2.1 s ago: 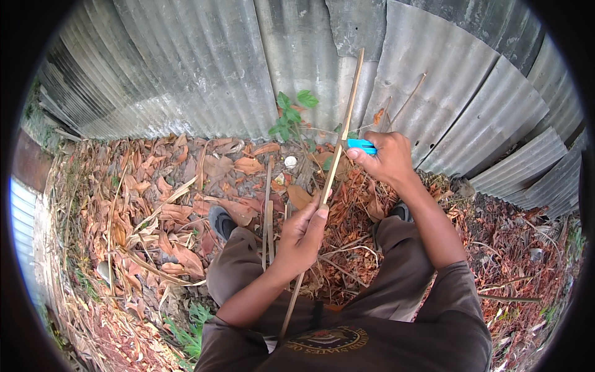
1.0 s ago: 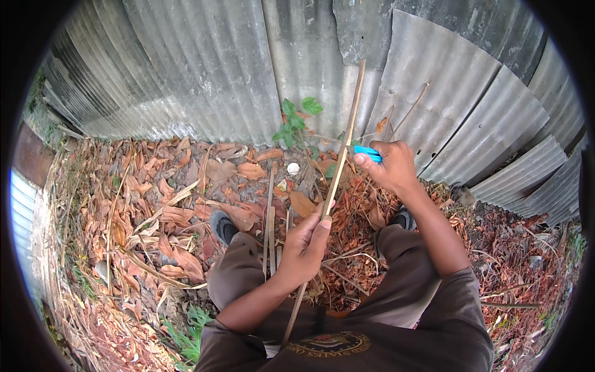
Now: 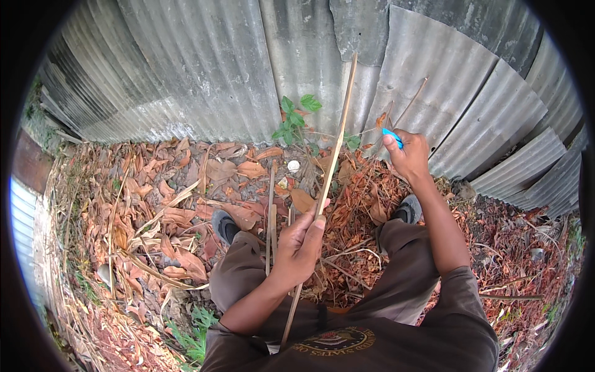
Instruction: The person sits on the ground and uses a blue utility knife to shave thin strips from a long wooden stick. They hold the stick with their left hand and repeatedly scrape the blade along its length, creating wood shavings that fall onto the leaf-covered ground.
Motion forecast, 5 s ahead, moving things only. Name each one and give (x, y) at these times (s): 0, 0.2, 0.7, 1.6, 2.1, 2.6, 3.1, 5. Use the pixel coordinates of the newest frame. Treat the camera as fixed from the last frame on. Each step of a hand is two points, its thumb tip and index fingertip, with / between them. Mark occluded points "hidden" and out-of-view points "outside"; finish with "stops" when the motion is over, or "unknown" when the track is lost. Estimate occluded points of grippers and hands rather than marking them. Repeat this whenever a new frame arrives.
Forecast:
long wooden stick: (324, 193) (330, 199) (355, 209) (347, 185) (347, 187) (350, 204) (344, 185) (324, 210)
blue utility knife: (394, 138) (371, 152) (415, 117) (379, 158) (380, 157) (395, 121) (381, 161) (426, 153)
left hand: (321, 222)/(325, 200) (331, 221)/(330, 198) (341, 242)/(337, 213) (339, 213)/(350, 199) (341, 217)/(350, 202) (347, 233)/(359, 223) (326, 217)/(351, 218) (325, 220)/(331, 240)
right hand: (378, 138)/(391, 147) (354, 156)/(371, 158) (397, 115)/(410, 131) (360, 166)/(384, 162) (359, 165)/(387, 165) (389, 121)/(408, 132) (362, 171)/(385, 164) (421, 140)/(430, 153)

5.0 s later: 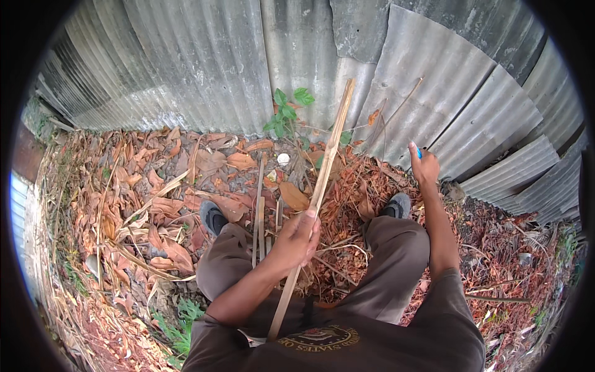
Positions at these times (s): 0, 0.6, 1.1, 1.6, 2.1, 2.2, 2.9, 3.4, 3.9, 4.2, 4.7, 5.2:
long wooden stick: (315, 203) (322, 190) (313, 190) (311, 192) (311, 203) (320, 198) (318, 198) (310, 205) (308, 200) (307, 201) (302, 202) (308, 204)
blue utility knife: (419, 153) (356, 150) (347, 145) (343, 151) (406, 132) (387, 127) (346, 155) (390, 132) (339, 160) (334, 159) (394, 128) (335, 165)
left hand: (315, 212)/(320, 233) (317, 204)/(322, 224) (311, 203)/(317, 223) (311, 214)/(312, 226) (315, 211)/(317, 227) (317, 210)/(320, 226) (321, 213)/(323, 224) (311, 215)/(315, 227) (310, 212)/(316, 224) (311, 219)/(314, 226) (304, 224)/(308, 234) (310, 223)/(315, 228)
right hand: (416, 140)/(423, 153) (338, 157)/(358, 155) (331, 152)/(358, 150) (326, 159)/(355, 156) (379, 118)/(396, 132) (372, 127)/(388, 139) (332, 166)/(355, 155) (377, 131)/(391, 142) (323, 167)/(349, 163) (320, 170)/(341, 155) (378, 121)/(392, 140) (321, 175)/(333, 161)

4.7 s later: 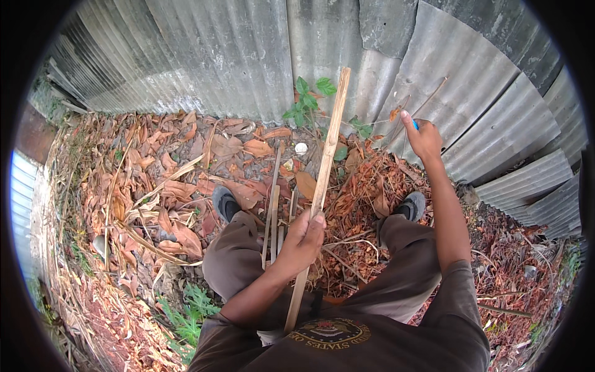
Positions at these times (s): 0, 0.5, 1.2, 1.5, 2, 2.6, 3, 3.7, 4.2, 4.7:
long wooden stick: (319, 195) (325, 197) (344, 205) (329, 194) (373, 191) (385, 159) (390, 159) (343, 152) (338, 164) (336, 171)
blue utility knife: (415, 125) (354, 159) (405, 123) (390, 154) (434, 119) (452, 124) (432, 133) (382, 149) (371, 151) (369, 147)
left hand: (319, 218)/(322, 229) (326, 217)/(330, 223) (341, 229)/(341, 231) (331, 217)/(333, 224) (343, 239)/(349, 248) (355, 216)/(365, 214) (369, 175)/(383, 185) (335, 176)/(342, 187) (323, 189)/(330, 214) (327, 197)/(328, 219)
right hand: (399, 116)/(411, 138) (339, 169)/(352, 155) (393, 116)/(411, 139) (379, 154)/(395, 169) (419, 104)/(419, 120) (439, 113)/(429, 121) (415, 123)/(415, 137) (365, 155)/(382, 153) (352, 161)/(376, 154) (349, 160)/(379, 148)

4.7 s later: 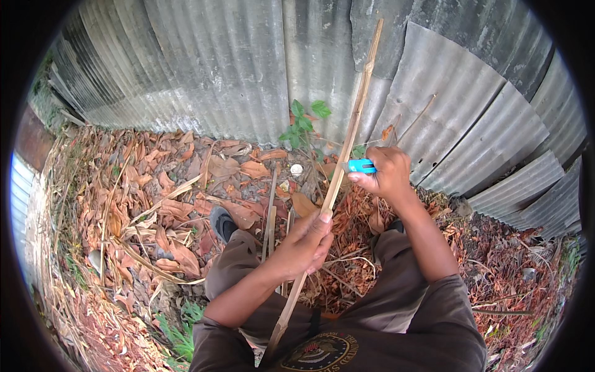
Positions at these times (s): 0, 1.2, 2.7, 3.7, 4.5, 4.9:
long wooden stick: (333, 190) (354, 220) (363, 231) (362, 208) (342, 185) (343, 196)
blue utility knife: (363, 166) (392, 138) (417, 141) (427, 144) (392, 149) (383, 155)
left hand: (325, 213)/(327, 234) (346, 241)/(344, 261) (348, 263)/(346, 280) (351, 237)/(349, 256) (330, 187)/(326, 219) (331, 196)/(330, 230)
right hand: (345, 179)/(372, 167) (383, 138)/(397, 138) (400, 136)/(395, 131) (415, 146)/(414, 149) (381, 148)/(381, 152) (371, 157)/(387, 158)

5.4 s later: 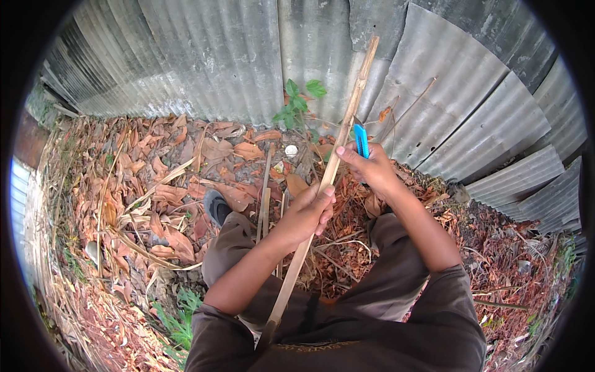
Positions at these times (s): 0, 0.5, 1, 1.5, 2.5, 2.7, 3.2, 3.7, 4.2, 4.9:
long wooden stick: (325, 186) (324, 175) (325, 177) (321, 187) (338, 198) (336, 195) (346, 205) (353, 208) (347, 207) (341, 205)
blue utility knife: (362, 145) (357, 151) (353, 158) (350, 161) (377, 118) (374, 115) (389, 124) (396, 128) (420, 127) (432, 132)
left hand: (330, 185)/(333, 203) (321, 186)/(326, 207) (312, 191)/(316, 219) (312, 204)/(315, 229) (324, 224)/(327, 248) (323, 221)/(326, 245) (332, 228)/(332, 251) (337, 231)/(336, 254) (332, 239)/(332, 260) (324, 239)/(327, 259)
right hand: (340, 150)/(348, 158) (344, 158)/(359, 155) (338, 166)/(358, 155) (338, 164)/(360, 157) (364, 119)/(382, 121) (363, 116)/(379, 122) (376, 127)/(393, 123) (384, 130)/(401, 132) (409, 115)/(397, 122) (421, 133)/(422, 140)

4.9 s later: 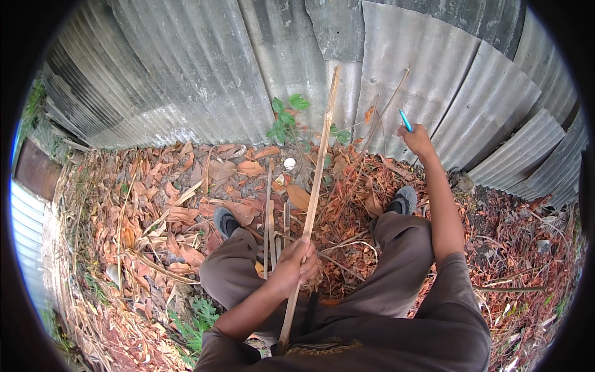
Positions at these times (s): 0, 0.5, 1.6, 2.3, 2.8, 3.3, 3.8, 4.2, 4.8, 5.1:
long wooden stick: (313, 205) (295, 174) (299, 192) (295, 195) (351, 210) (330, 197) (324, 200) (322, 197) (300, 189) (292, 186)
blue utility knife: (406, 122) (347, 138) (330, 128) (325, 137) (393, 120) (381, 108) (369, 118) (375, 116) (338, 143) (324, 157)
left hand: (302, 237)/(307, 256) (297, 183)/(309, 189) (306, 214)/(311, 224) (298, 216)/(304, 227) (320, 253)/(323, 268) (313, 218)/(308, 243) (327, 191)/(324, 214) (324, 199)/(319, 219) (295, 199)/(299, 189) (291, 199)/(290, 182)
right hand: (394, 125)/(398, 132) (336, 146)/(349, 143) (320, 126)/(340, 128) (312, 143)/(332, 138) (381, 105)/(391, 124) (366, 101)/(362, 111) (353, 116)/(361, 126) (360, 110)/(362, 118) (324, 146)/(345, 149) (308, 165)/(333, 158)

